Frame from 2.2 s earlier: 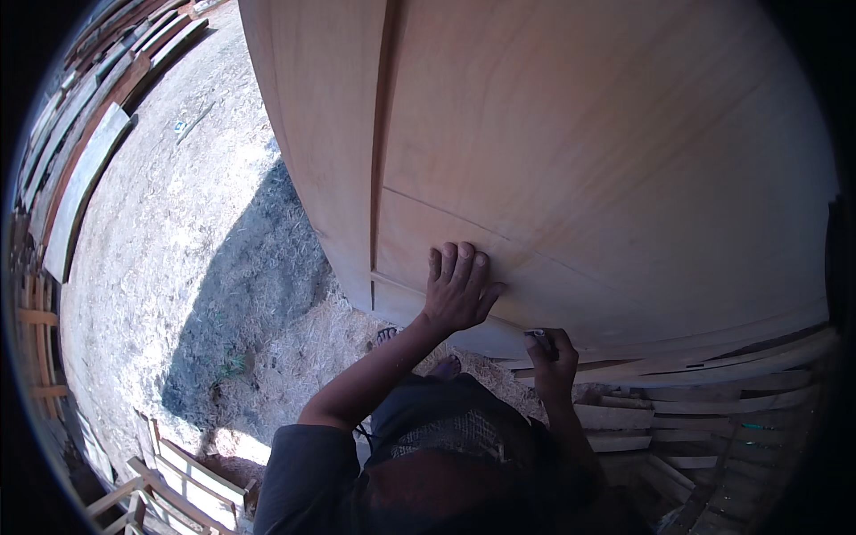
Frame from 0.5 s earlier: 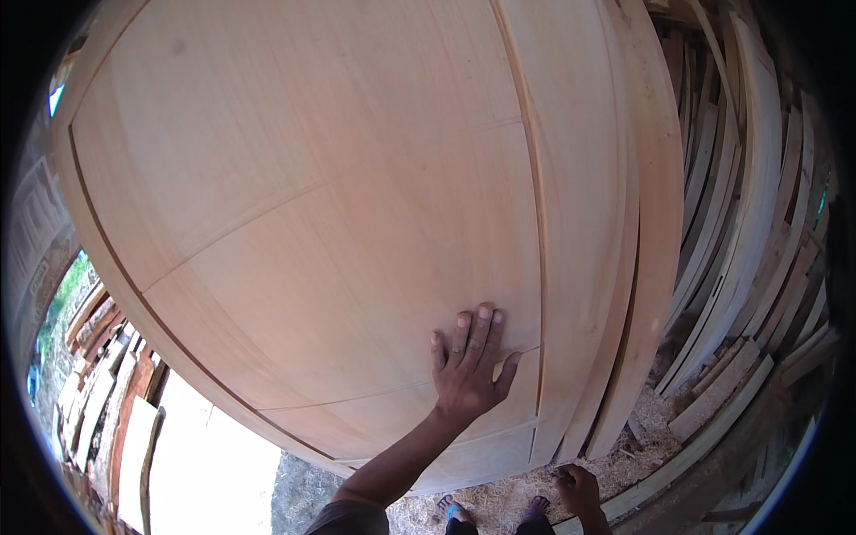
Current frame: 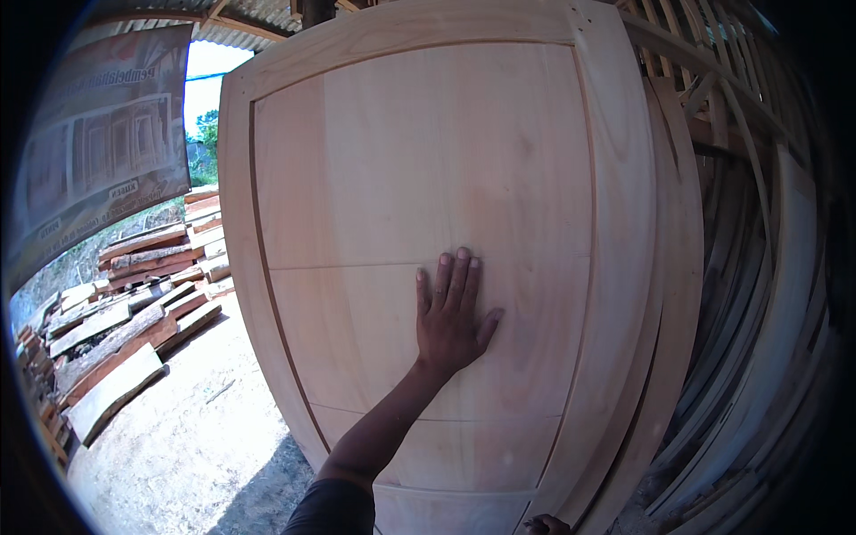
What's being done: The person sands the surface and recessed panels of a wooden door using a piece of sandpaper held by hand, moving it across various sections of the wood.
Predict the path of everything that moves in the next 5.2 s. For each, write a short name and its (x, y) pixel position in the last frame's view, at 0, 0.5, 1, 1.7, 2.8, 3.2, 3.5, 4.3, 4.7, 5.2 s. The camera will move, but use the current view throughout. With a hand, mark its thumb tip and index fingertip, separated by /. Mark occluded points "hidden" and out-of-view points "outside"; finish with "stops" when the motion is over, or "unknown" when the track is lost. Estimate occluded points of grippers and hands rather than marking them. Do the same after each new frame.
folded purple sandpaper: (532, 524) outside outside outside (496, 481) (476, 480) (400, 471) (362, 463) stops
left hand: (492, 309)/(468, 259) (426, 348)/(398, 313) (411, 418)/(398, 391) (416, 483)/(412, 468) (407, 475)/(404, 464) (339, 454)/(311, 448) (343, 450)/(306, 442) (335, 452)/(312, 445) stops
right hand: (534, 529)/(532, 523) (514, 534)/(510, 530) outside outside (499, 478)/(493, 479) (475, 478)/(470, 480) (408, 470)/(407, 472) (363, 463)/(365, 463) stops

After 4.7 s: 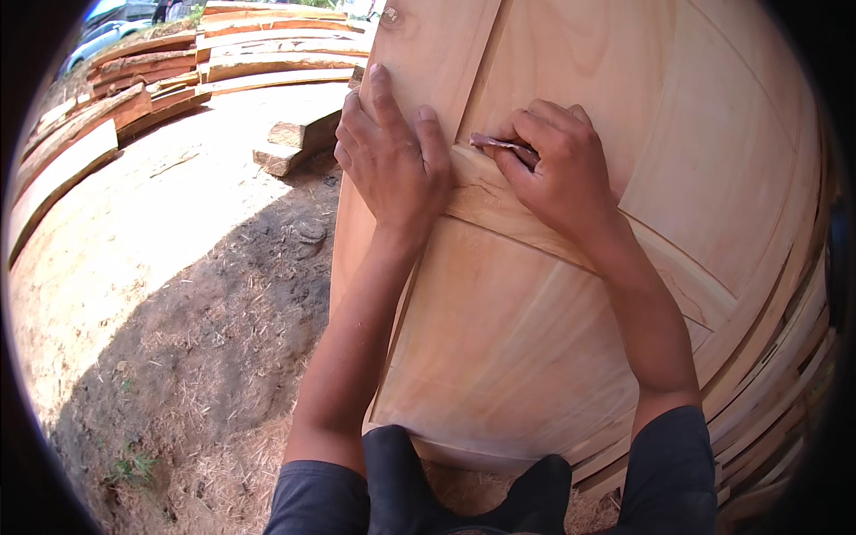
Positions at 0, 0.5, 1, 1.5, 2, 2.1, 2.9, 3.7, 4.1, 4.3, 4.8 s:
folded purple sandpaper: (498, 143) (496, 147) (523, 153) (489, 136) (515, 145) (480, 136) (623, 208) (627, 217) (609, 208) (495, 149) (485, 140)
left hand: (426, 114)/(377, 70) (423, 116)/(375, 73) (423, 114)/(375, 71) (431, 115)/(383, 72) (423, 111)/(373, 70) (431, 113)/(366, 74) (443, 123)/(364, 73) (438, 118)/(360, 77) (430, 119)/(358, 77) (424, 115)/(364, 79) (439, 123)/(375, 76)
right hand: (494, 143)/(509, 145) (491, 144)/(504, 145) (513, 153)/(527, 151) (494, 140)/(509, 141) (520, 148)/(526, 144) (498, 143)/(505, 138) (614, 203)/(619, 205) (636, 224)/(640, 223) (613, 207)/(618, 206) (515, 156)/(521, 149) (489, 139)/(502, 139)

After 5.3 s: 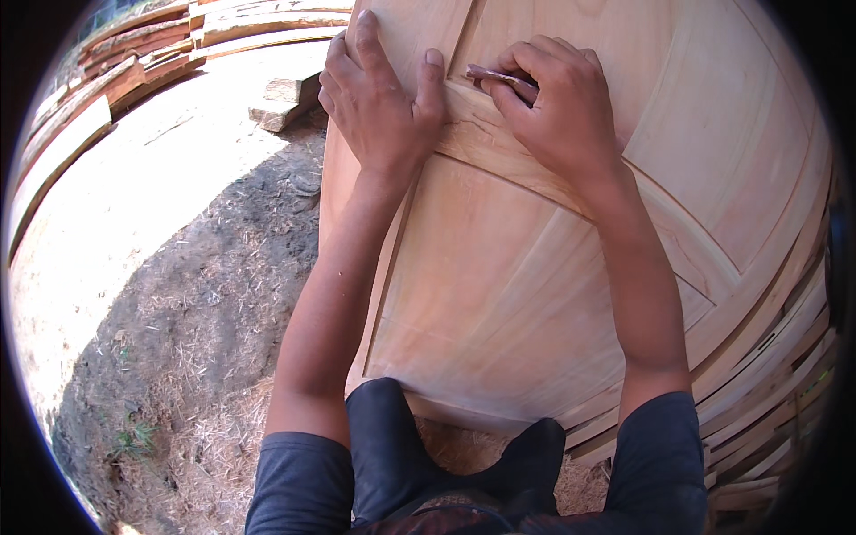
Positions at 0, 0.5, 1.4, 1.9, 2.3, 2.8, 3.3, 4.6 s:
folded purple sandpaper: (494, 76) (458, 65) (509, 81) (487, 71) (490, 72) (466, 67) (640, 298) (611, 372)
left hand: (432, 57)/(365, 13) (432, 57)/(366, 13) (428, 57)/(363, 14) (429, 59)/(364, 16) (429, 58)/(365, 15) (429, 63)/(370, 18) (516, 155)/(502, 81) (511, 240)/(485, 181)
right hand: (486, 76)/(501, 74) (472, 70)/(482, 65) (491, 78)/(507, 79) (486, 75)/(499, 73) (488, 76)/(500, 75) (478, 73)/(491, 73) (624, 288)/(629, 285) (613, 374)/(623, 365)

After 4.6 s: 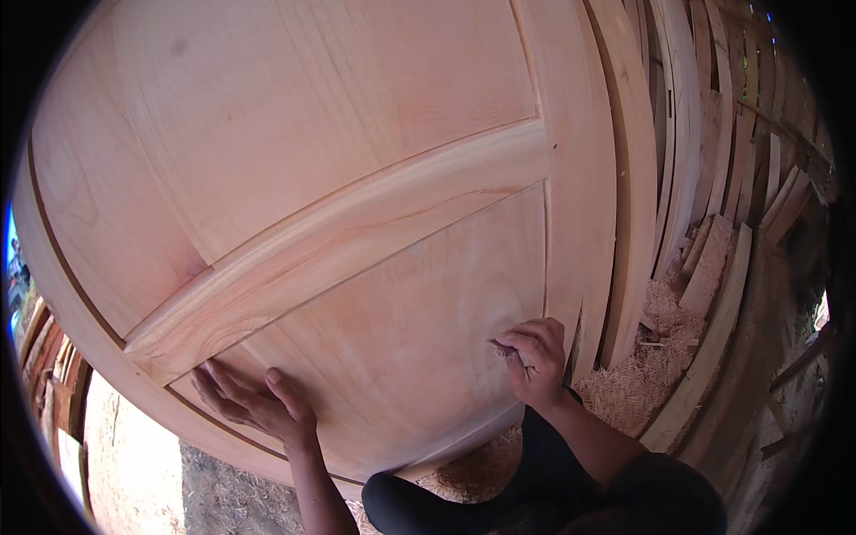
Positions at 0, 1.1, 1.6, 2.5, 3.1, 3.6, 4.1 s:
folded purple sandpaper: (503, 348) (501, 232) (502, 225) (517, 212) (491, 226) (489, 229) (501, 366)
left hand: (272, 370)/(211, 361) (296, 358)/(229, 348) (298, 361)/(232, 348) (298, 358)/(231, 346) (298, 358)/(230, 346) (299, 358)/(232, 345) (301, 365)/(234, 353)
right hand: (510, 344)/(507, 334) (515, 223)/(500, 216) (519, 216)/(507, 205) (530, 219)/(517, 197) (530, 215)/(516, 198) (496, 236)/(485, 226) (492, 368)/(496, 356)

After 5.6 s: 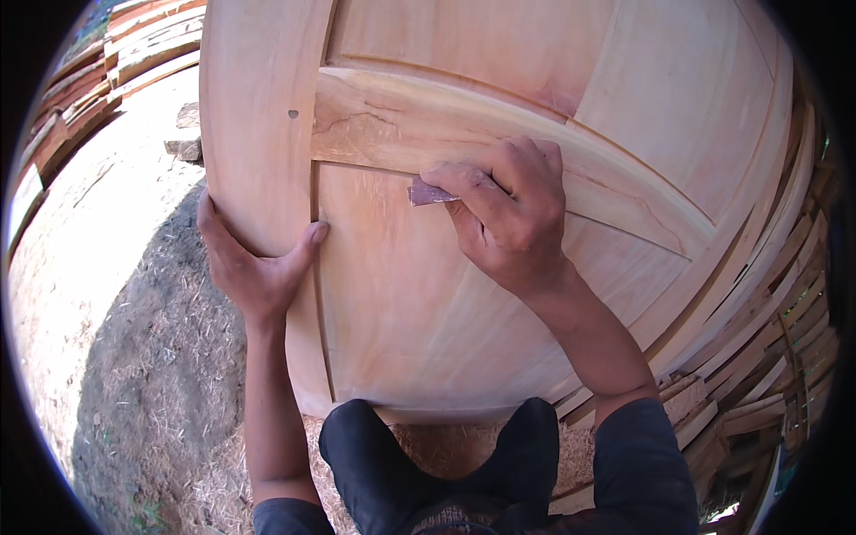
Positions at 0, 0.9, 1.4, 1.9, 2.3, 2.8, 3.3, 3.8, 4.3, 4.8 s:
folded purple sandpaper: (429, 193) (403, 181) (382, 178) (373, 183) (338, 184) (340, 186) (477, 306) (488, 404) (576, 360) (553, 363)
left hand: (321, 220)/(212, 187) (326, 220)/(219, 184) (332, 222)/(220, 184) (333, 220)/(221, 185) (315, 219)/(220, 187) (289, 208)/(214, 187) (306, 213)/(198, 187) (282, 263)/(212, 229) (413, 369)/(405, 341) (281, 282)/(194, 269)
right hand: (453, 189)/(437, 179) (417, 179)/(404, 172) (415, 177)/(399, 170) (396, 175)/(383, 171) (372, 178)/(359, 170) (372, 178)/(352, 175) (473, 301)/(468, 296) (481, 404)/(483, 396) (577, 356)/(581, 354) (559, 356)/(559, 355)

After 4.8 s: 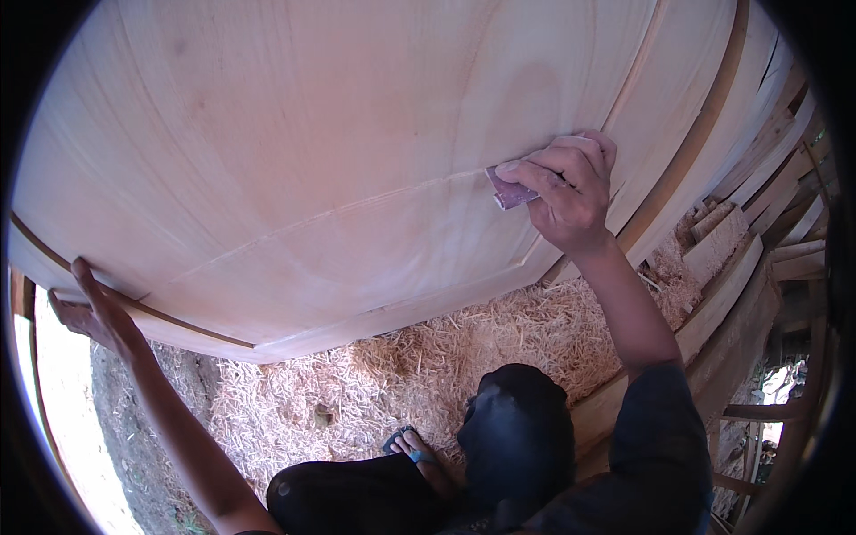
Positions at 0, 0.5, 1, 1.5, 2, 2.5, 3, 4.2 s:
folded purple sandpaper: (510, 189) (486, 178) (499, 179) (406, 207) (307, 229) (302, 230) (295, 234) (204, 269)
left hand: (84, 254)/(54, 291) (55, 222)/(53, 257) (54, 224)/(50, 257) (53, 224)/(45, 259) (39, 232)/(42, 274) unknown
right hand: (521, 173)/(511, 169) (493, 168)/(474, 166) (499, 164)/(479, 163) (396, 194)/(371, 197) (321, 209)/(296, 215) (317, 211)/(291, 222) (293, 222)/(267, 236) (205, 253)/(190, 267)

